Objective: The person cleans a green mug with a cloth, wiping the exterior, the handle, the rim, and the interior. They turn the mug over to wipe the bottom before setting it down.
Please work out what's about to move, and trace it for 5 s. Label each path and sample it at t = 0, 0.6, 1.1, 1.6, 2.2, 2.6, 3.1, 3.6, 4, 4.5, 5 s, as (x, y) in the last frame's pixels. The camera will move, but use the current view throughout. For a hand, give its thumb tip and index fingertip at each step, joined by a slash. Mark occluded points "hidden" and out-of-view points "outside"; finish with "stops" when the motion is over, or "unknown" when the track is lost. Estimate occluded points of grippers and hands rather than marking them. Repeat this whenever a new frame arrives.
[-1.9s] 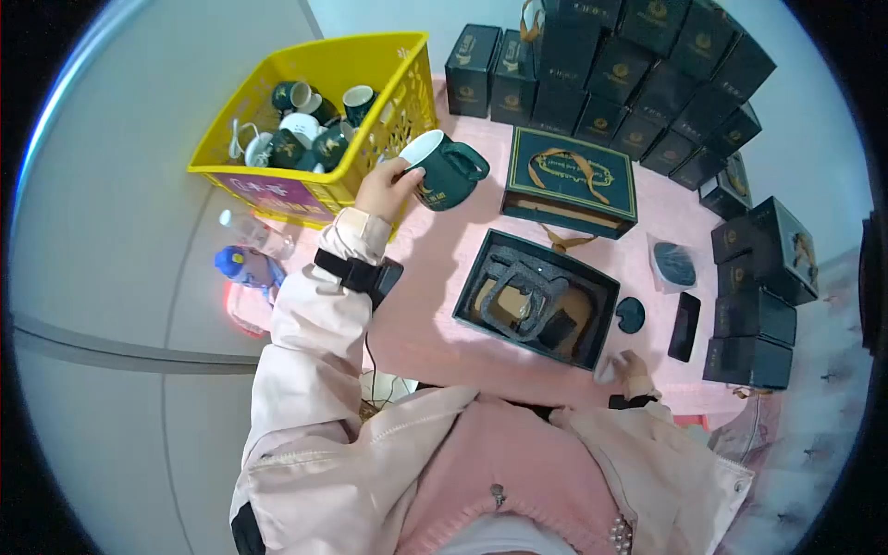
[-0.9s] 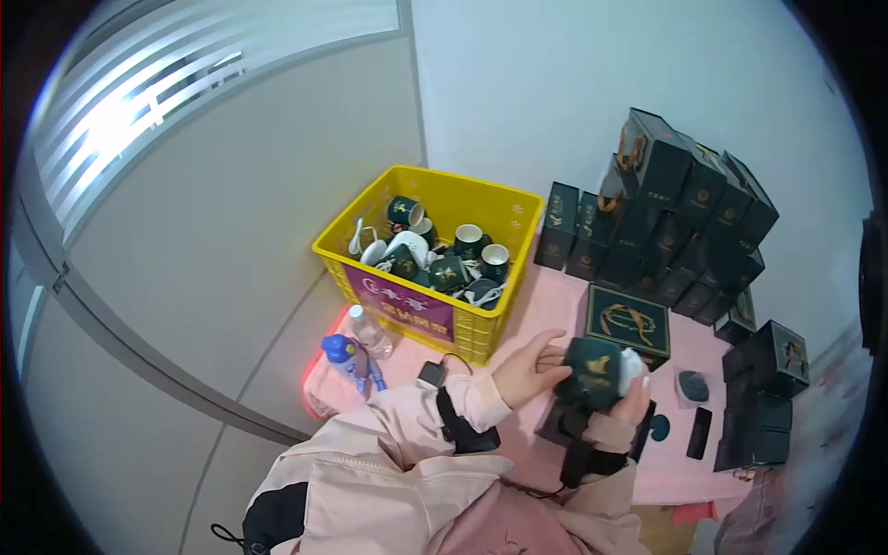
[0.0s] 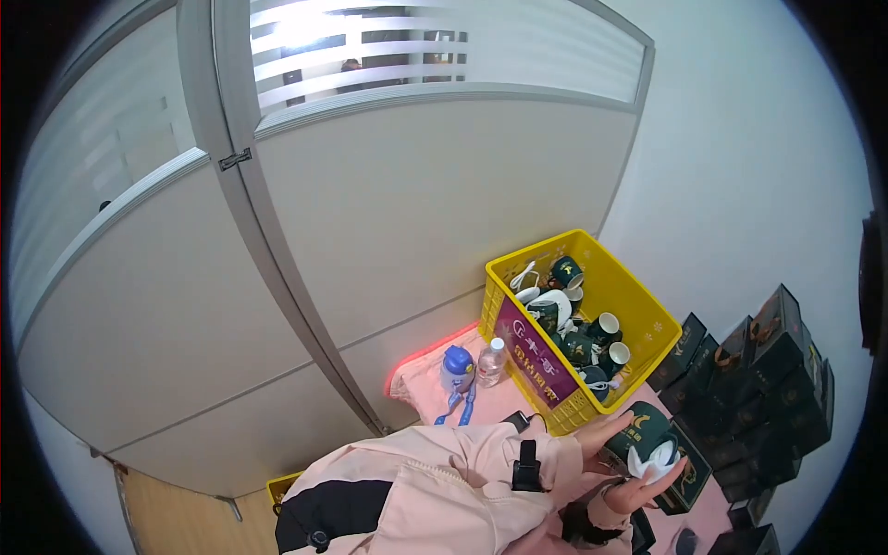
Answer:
green ceramic mug: (641, 434) (648, 465) (673, 504) (662, 503) (657, 501) (651, 505) (663, 499) (662, 494) (664, 493) (650, 498) (661, 488)
white cloth: (652, 463) (670, 477) (718, 501) (705, 491) (660, 527) (646, 522) (661, 503) (672, 501) (694, 512) (687, 493) (677, 509)
left hand: (633, 414)/(639, 425) (644, 466)/(651, 443) (673, 476)/(685, 490) (661, 471)/(679, 488) (657, 511)/(660, 509) (657, 502)/(662, 493) (665, 482)/(668, 495) (663, 470)/(671, 489) (663, 470)/(673, 483) (658, 480)/(663, 490) (658, 472)/(671, 491)
right hand: (656, 472)/(680, 456) (677, 487)/(680, 467) (697, 527)/(711, 507) (687, 522)/(704, 505) (673, 521)/(685, 505) (668, 517)/(668, 505) (682, 507)/(678, 500) (674, 518)/(686, 505) (695, 522)/(706, 514) (668, 502)/(677, 492) (659, 517)/(668, 509)

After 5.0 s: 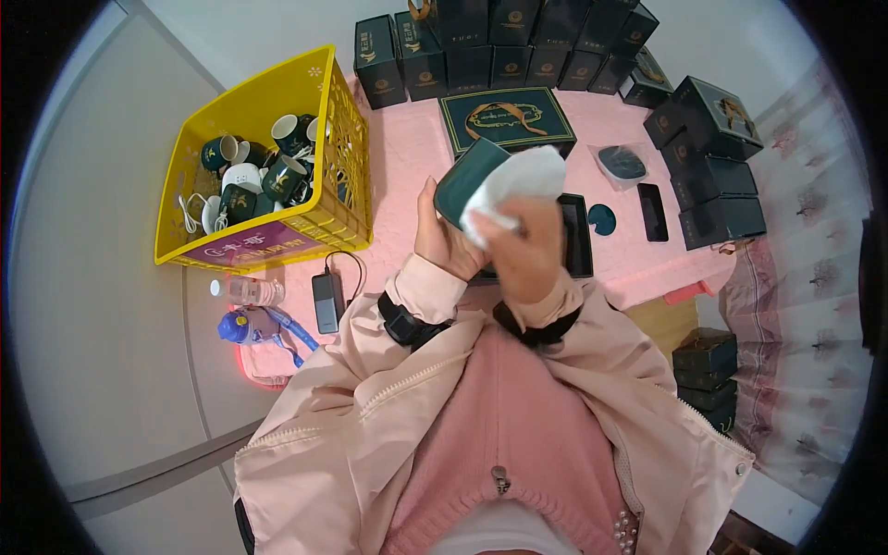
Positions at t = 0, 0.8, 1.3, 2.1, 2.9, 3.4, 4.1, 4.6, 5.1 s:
green ceramic mug: (466, 183) (473, 195) (478, 198) (495, 207) (472, 198) (465, 178) (478, 187) (478, 189) (479, 226)
white cloth: (516, 185) (524, 175) (533, 174) (538, 189) (530, 161) (508, 207) (520, 213) (533, 211) (539, 186)
left hand: (430, 177)/(489, 169) (427, 183)/(504, 186) (431, 183)/(508, 189) (447, 193)/(477, 184) (423, 186)/(476, 172) (422, 179)/(484, 170) (429, 188)/(491, 173) (421, 191)/(487, 173) (436, 212)/(508, 202)
right hand: (507, 219)/(497, 201) (522, 190)/(527, 171) (536, 169)/(542, 153) (530, 182)/(538, 171) (513, 235)/(496, 201) (517, 227)/(513, 199) (530, 225)/(529, 207) (539, 216)/(538, 197) (535, 197)/(529, 179)

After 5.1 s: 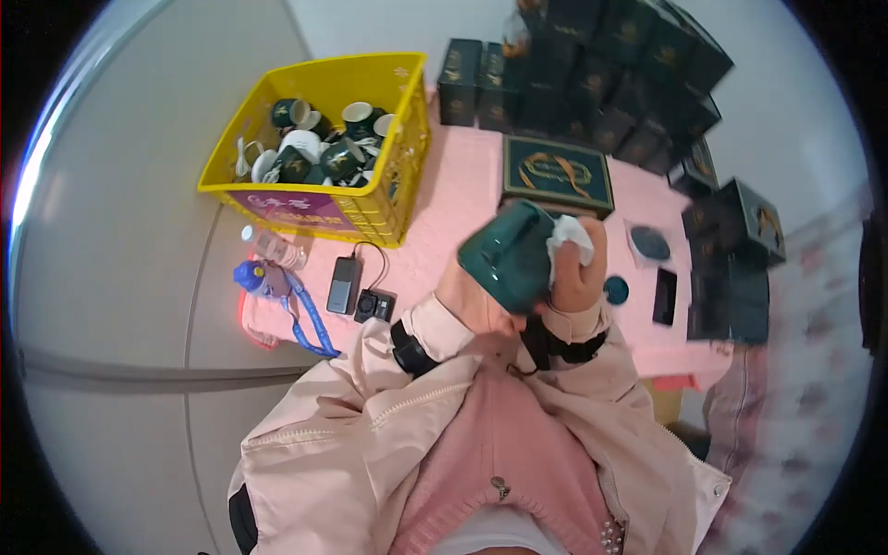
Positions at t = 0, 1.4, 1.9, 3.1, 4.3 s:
green ceramic mug: (509, 257) (283, 226) (278, 230) (522, 301) (458, 262)
white cloth: (569, 239) (283, 192) (262, 220) (560, 281) (501, 224)
left hand: (477, 234)/(539, 245) (258, 186)/(272, 215) (259, 204)/(276, 232) (493, 267)/(494, 302) (446, 226)/(456, 258)
right hand: (563, 246)/(562, 230) (282, 233)/(287, 222) (257, 249)/(271, 202) (557, 296)/(580, 260) (488, 245)/(490, 220)

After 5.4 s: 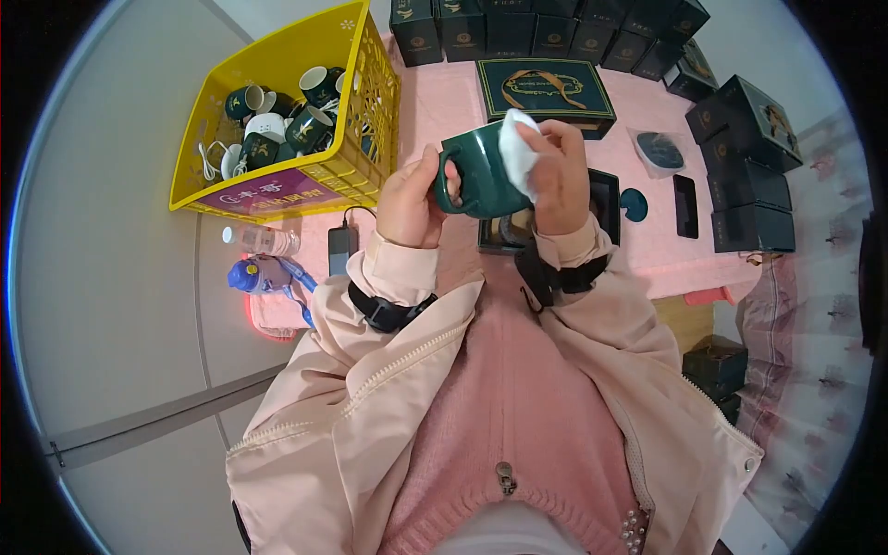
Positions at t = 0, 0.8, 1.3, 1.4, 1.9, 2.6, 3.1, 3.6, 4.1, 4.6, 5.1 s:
green ceramic mug: (484, 171) (477, 169) (469, 181) (458, 179) (457, 181) (457, 178) (478, 183) (465, 191) (488, 188) (458, 173) (490, 202)
white cloth: (518, 153) (509, 153) (501, 146) (491, 149) (482, 165) (474, 174) (521, 170) (487, 167) (540, 184) (495, 149) (524, 158)
left hand: (425, 147)/(449, 174) (429, 147)/(452, 173) (439, 156)/(462, 183) (443, 157)/(466, 185) (435, 159)/(458, 184) (435, 160)/(459, 184) (435, 160)/(457, 186) (436, 162)/(453, 194) (430, 156)/(410, 193) (434, 148)/(430, 185) (428, 166)/(409, 204)
right hand: (539, 157)/(527, 126) (511, 158)/(512, 146) (500, 171)/(504, 160) (492, 176)/(493, 166) (484, 182)/(488, 170) (478, 186)/(482, 175) (511, 163)/(511, 144) (481, 165)/(494, 130) (519, 164)/(497, 158) (483, 178)/(491, 144) (498, 169)/(481, 156)

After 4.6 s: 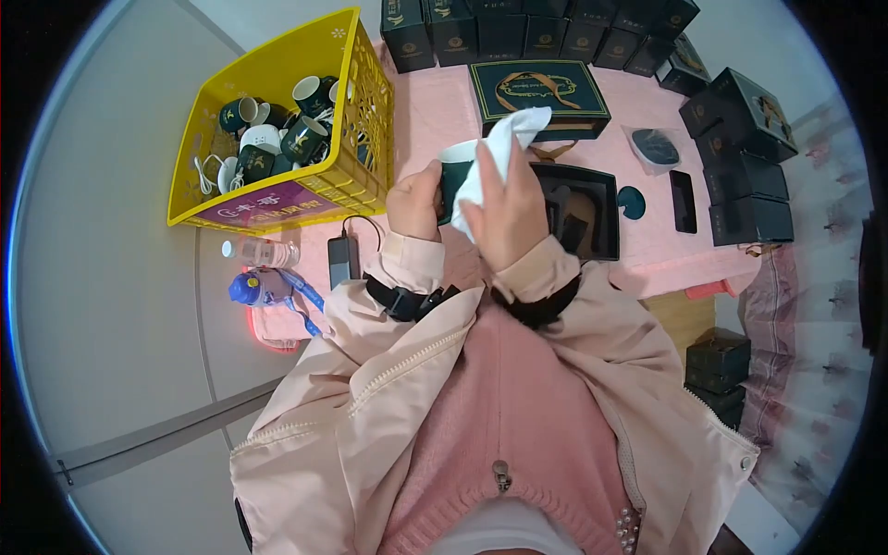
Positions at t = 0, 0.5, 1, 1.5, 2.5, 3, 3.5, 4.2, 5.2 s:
green ceramic mug: (457, 180) (490, 208) (463, 163) (454, 167) (465, 231) (457, 241) (488, 208) (551, 200) (543, 193)
white cloth: (493, 155) (522, 162) (500, 182) (483, 160) (525, 223) (519, 237) (559, 205) (573, 224) (577, 190)
open dark green gift box with insert: (566, 212) (566, 212) (566, 212) (566, 212) (566, 212) (566, 183) (579, 140) stops
left hand: (431, 156)/(429, 194) (426, 174)/(408, 213) (419, 161)/(403, 193) (418, 167)/(407, 203) (433, 200)/(428, 231) (420, 216)/(420, 245) (439, 178)/(438, 208) (571, 224)/(550, 238) (538, 198)/(526, 162)
right hand: (482, 185)/(489, 150) (496, 174)/(478, 162) (493, 189)/(505, 152) (488, 184)/(482, 139) (545, 224)/(537, 205) (535, 230)/(538, 222) (592, 191)/(578, 187) (564, 211)/(547, 211) (573, 180)/(559, 184)

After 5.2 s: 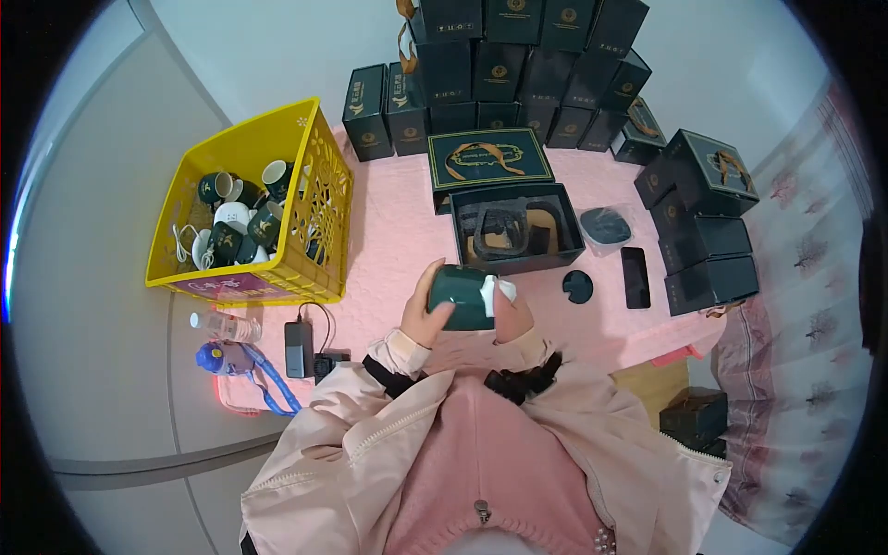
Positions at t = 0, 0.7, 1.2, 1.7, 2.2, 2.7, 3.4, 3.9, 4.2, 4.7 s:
green ceramic mug: (461, 297) (383, 165) (465, 331) (477, 322) (488, 307) (492, 310) (494, 306) (490, 309) (498, 302) (495, 313)
white cloth: (495, 291) (706, 117) (518, 307) (520, 304) hidden hidden hidden hidden hidden hidden
left hand: (454, 303)/(447, 266) (311, 156)/(397, 141) (447, 294)/(475, 303) (471, 285)/(491, 298) (480, 280)/(487, 271) (479, 286)/(481, 266) (478, 284)/(487, 262) (461, 272)/(484, 279) (478, 289)/(490, 262) (471, 279)/(492, 279)
right hand: (490, 283)/(479, 287) (703, 151)/(716, 126) (487, 346)/(467, 335) (464, 347)/(459, 351) (478, 339)/(459, 319) (475, 336)/(460, 317) (474, 320)/(466, 301) (472, 314)/(462, 303) (480, 312)/(470, 301) (490, 301)/(475, 288)

